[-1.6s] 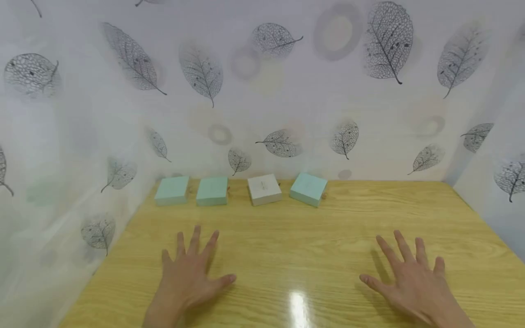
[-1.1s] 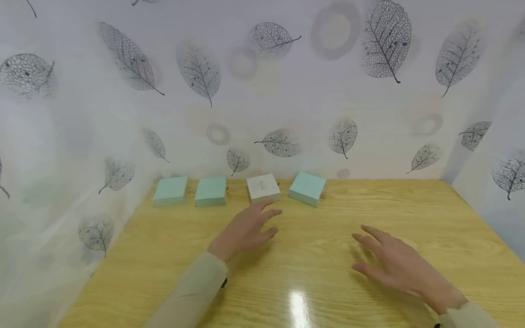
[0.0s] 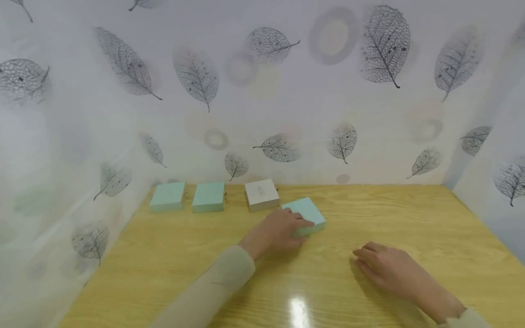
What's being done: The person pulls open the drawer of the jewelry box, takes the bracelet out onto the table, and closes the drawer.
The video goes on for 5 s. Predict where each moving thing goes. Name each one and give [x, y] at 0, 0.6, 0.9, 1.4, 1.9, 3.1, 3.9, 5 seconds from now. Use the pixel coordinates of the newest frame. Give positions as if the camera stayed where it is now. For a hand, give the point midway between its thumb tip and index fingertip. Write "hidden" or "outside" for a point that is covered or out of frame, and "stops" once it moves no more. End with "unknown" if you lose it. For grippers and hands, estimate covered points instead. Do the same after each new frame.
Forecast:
mint green jewelry box: [304, 215] [299, 233] [294, 247] [284, 253] stops
left hand: [309, 231] [299, 240] [293, 254] [283, 260] [289, 262] stops
right hand: [356, 261] [342, 261] [328, 253] [302, 254] [301, 254] [305, 252] [313, 253] [320, 253]

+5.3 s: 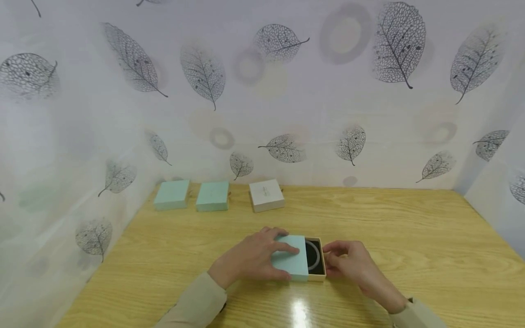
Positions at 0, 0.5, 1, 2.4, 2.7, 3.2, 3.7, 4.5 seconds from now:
right hand: [327, 256] [328, 256] [331, 256] [337, 256] [337, 256] [337, 256] [339, 256] [343, 257]

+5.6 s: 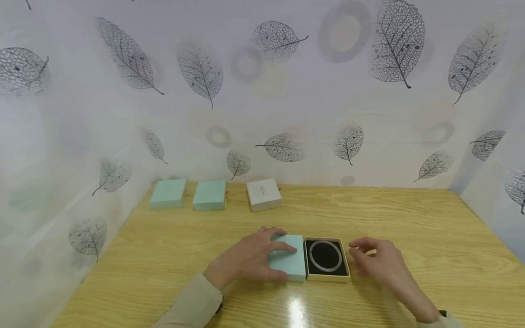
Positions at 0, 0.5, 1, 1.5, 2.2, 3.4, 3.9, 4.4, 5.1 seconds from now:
pale bangle bracelet: [326, 256] [326, 256] [325, 256] [333, 255] [354, 219] [359, 201] stops
right hand: [350, 250] [334, 250] [335, 250] [343, 246] [368, 217] [369, 203] [368, 203] [367, 204] [346, 252]

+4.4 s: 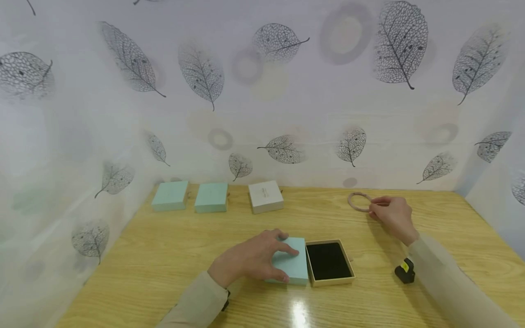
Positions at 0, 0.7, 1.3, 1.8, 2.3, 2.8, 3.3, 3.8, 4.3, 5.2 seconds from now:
right hand: [370, 206] [348, 254] [345, 260] [344, 259] [341, 258] [339, 258] [336, 257] [330, 257] [326, 257] [321, 256]

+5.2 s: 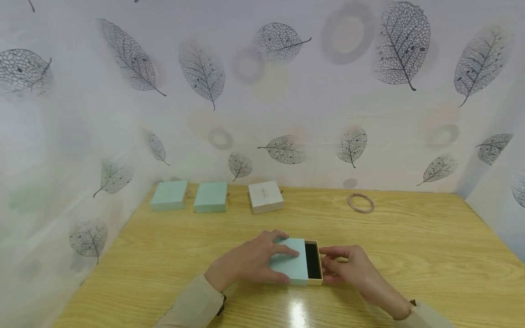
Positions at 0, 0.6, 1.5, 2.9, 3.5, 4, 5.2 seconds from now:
mint green jewelry box: [290, 261] [290, 261] [290, 262] [289, 261] [289, 261] [305, 245] [326, 208]
right hand: [322, 258] [319, 258] [315, 257] [307, 258] [327, 259] [346, 257] [353, 259]

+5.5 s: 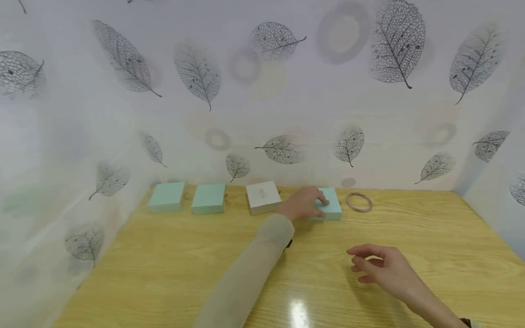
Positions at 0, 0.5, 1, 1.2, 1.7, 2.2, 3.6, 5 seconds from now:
white jewelry box: [263, 197] [263, 197] [263, 197] [263, 197] [264, 197] [267, 219] [278, 263] [280, 268]
left hand: [327, 210] [327, 209] [331, 203] [320, 200] [275, 216] [277, 243] [273, 273] [277, 281]
right hand: [349, 258] [350, 258] [350, 258] [350, 259] [351, 258] [353, 260] [331, 264] [300, 265]

